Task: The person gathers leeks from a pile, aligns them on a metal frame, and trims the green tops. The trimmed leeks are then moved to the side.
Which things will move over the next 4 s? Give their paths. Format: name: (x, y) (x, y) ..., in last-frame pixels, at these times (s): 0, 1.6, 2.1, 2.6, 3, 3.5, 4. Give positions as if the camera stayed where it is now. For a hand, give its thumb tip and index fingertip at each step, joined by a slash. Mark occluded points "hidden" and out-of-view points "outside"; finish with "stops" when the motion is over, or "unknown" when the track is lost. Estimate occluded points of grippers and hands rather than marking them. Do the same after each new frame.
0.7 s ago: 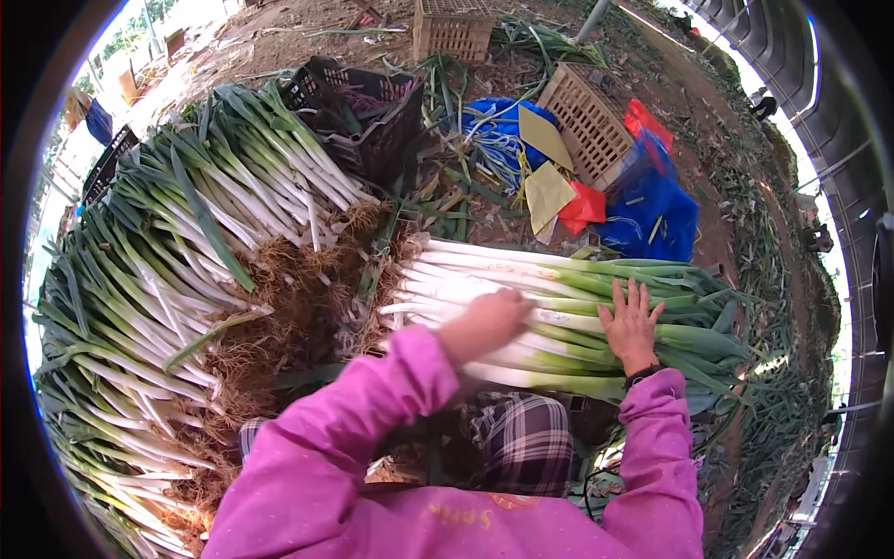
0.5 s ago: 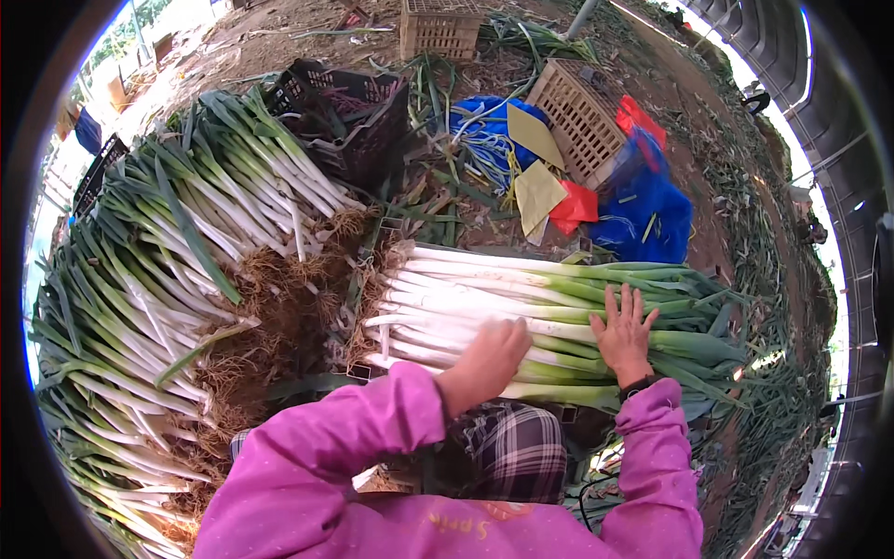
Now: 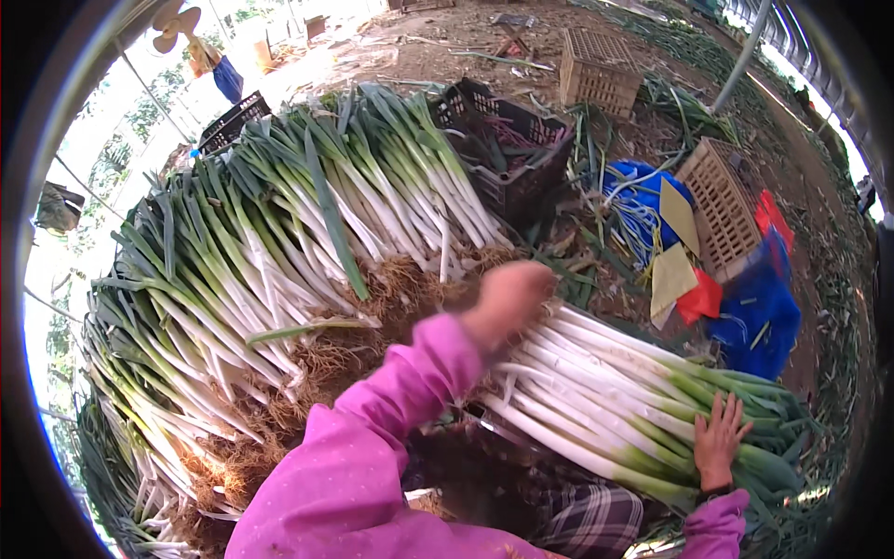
leek with white stalk and green leaves: hidden (685, 392) (662, 368) stops
leek with white stalk and green leaves: hidden hidden hidden (431, 182) (432, 178) (379, 217) (201, 122)
left hand: (539, 286)/(545, 279) (633, 366)/(657, 344) (614, 364)/(628, 350) (464, 237)/(462, 228) (464, 244)/(466, 234) (392, 256)/(380, 243) (215, 127)/(216, 118)
right hand: (700, 416)/(722, 392) (673, 442)/(691, 415) (690, 423)/(716, 382) (681, 445)/(719, 392) (678, 448)/(719, 395) (677, 441)/(719, 390) (668, 420)/(705, 375)

